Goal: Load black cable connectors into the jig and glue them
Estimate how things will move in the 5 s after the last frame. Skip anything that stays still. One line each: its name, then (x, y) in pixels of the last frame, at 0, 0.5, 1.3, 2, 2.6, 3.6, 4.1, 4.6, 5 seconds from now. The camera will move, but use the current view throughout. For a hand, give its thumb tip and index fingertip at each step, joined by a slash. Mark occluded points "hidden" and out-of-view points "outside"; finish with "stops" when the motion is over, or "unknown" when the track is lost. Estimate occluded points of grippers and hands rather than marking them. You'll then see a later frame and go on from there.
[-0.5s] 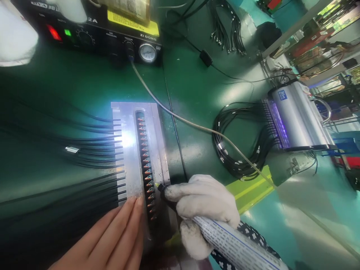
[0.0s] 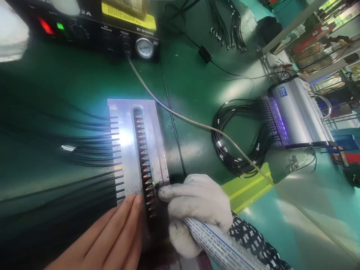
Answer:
white printed glue applicator with black nozzle: (213, 241) (218, 246) (215, 243) (214, 241) (223, 254) (211, 264) (213, 263) (212, 252) (219, 259)
right hand: (170, 220)/(166, 219) (171, 225)/(170, 224) (171, 224)/(167, 223) (167, 222)/(163, 218) (182, 230)/(176, 225) (170, 252)/(166, 235) (179, 255)/(168, 233) (159, 247)/(159, 227) (168, 246)/(165, 230)

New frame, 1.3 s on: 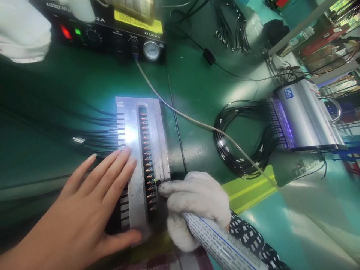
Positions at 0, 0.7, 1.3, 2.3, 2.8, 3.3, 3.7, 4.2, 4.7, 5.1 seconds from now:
white printed glue applicator with black nozzle: (211, 235) (210, 234) (217, 244) (205, 254) (208, 253) (208, 246) (214, 251) (212, 255) (209, 258) (204, 265)
left hand: (144, 223)/(139, 162) (144, 224)/(139, 162) (144, 224)/(138, 162) (143, 235)/(137, 162) (142, 236)/(136, 163) (144, 227)/(137, 162) (143, 230)/(137, 163) (145, 233)/(139, 163) stops
right hand: (169, 215)/(165, 213) (166, 213)/(162, 208) (179, 220)/(174, 214) (167, 240)/(164, 224) (175, 242)/(166, 223) (157, 237)/(158, 218) (165, 236)/(164, 221) (165, 239)/(162, 226) (161, 245)/(161, 230) (155, 252)/(160, 233)

